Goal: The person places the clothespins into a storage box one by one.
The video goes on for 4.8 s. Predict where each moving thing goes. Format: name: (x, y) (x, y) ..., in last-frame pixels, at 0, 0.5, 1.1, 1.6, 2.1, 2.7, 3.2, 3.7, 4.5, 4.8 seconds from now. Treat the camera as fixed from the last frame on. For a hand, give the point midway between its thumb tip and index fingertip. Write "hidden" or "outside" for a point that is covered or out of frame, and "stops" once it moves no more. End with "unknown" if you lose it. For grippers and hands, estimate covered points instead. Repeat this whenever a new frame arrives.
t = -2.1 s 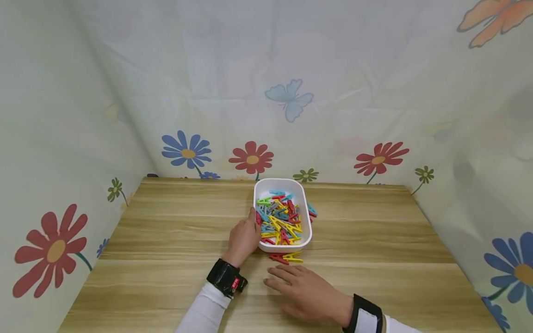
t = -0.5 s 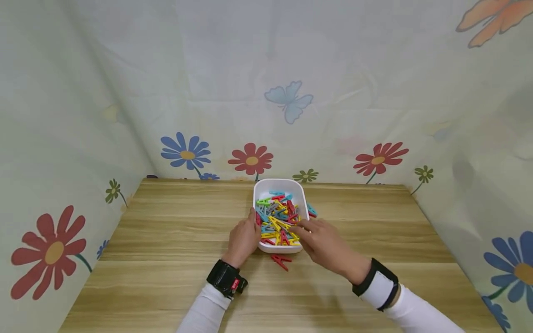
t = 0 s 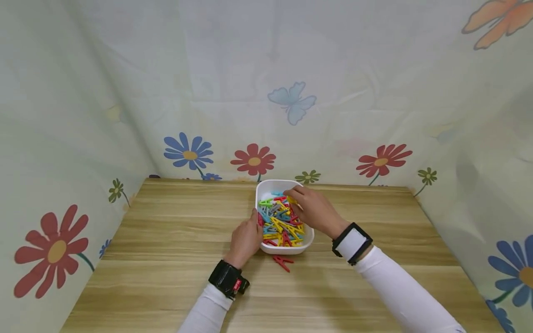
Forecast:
red clothespin: (283, 263) (283, 263) (283, 263) (283, 263) (285, 264) (285, 273) (288, 240) (287, 202) hidden hidden
right hand: (290, 200) (288, 201) (281, 265) (282, 289) (288, 279) (289, 278) (293, 250) (288, 207) (285, 203) (299, 197)

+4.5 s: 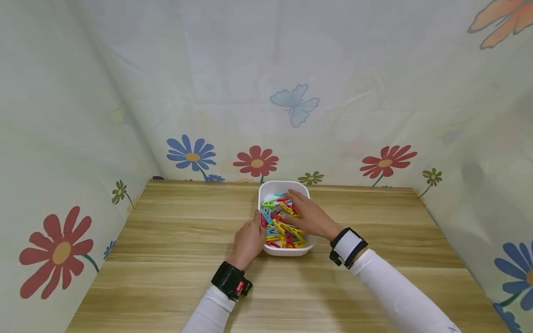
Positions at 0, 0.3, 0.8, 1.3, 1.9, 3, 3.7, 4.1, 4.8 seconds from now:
blue clothespin: (317, 212) (317, 212) (317, 212) hidden hidden (331, 224) (325, 209) (299, 210) hidden
right hand: (287, 205) (301, 199) (322, 203) (313, 215) (316, 220) (329, 223) (323, 209) (301, 212) (289, 219)

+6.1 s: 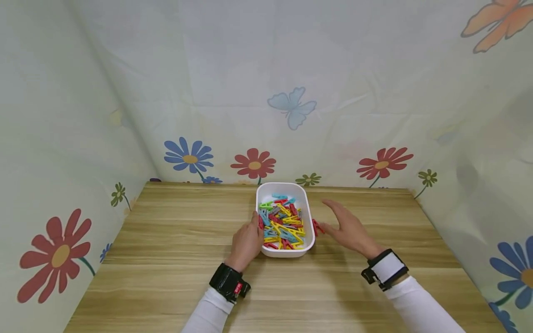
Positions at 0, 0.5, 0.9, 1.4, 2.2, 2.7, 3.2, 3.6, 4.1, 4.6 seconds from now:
red clothespin: (317, 227) (317, 227) (317, 228) (318, 229) (319, 233) (327, 236) (339, 225) (334, 208) (321, 198) (295, 206)
right hand: (324, 212) (331, 224) (323, 235) (322, 242) (320, 238) (328, 239) (338, 226) (334, 211) (321, 204) (298, 211)

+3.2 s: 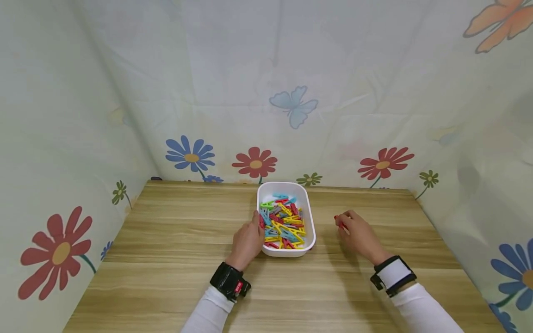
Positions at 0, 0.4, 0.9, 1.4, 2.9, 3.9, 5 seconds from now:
red clothespin: (341, 224) (335, 207) (322, 196) (297, 204) hidden hidden hidden
right hand: (339, 225) (335, 211) (322, 203) (299, 209) (301, 211) (324, 241) (315, 250)

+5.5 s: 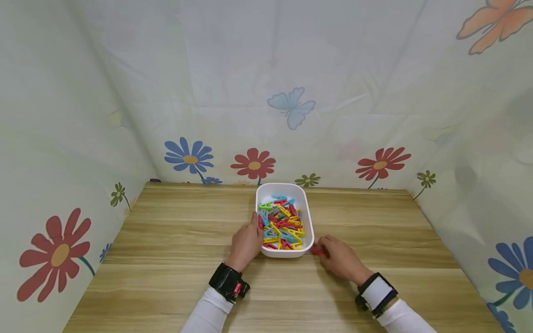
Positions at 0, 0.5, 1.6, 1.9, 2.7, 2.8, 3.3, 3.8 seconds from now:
red clothespin: (319, 250) (334, 229) (302, 207) (290, 216) hidden hidden hidden hidden
right hand: (323, 250) (336, 230) (302, 208) (292, 217) (289, 227) (288, 226) (290, 222) (293, 230)

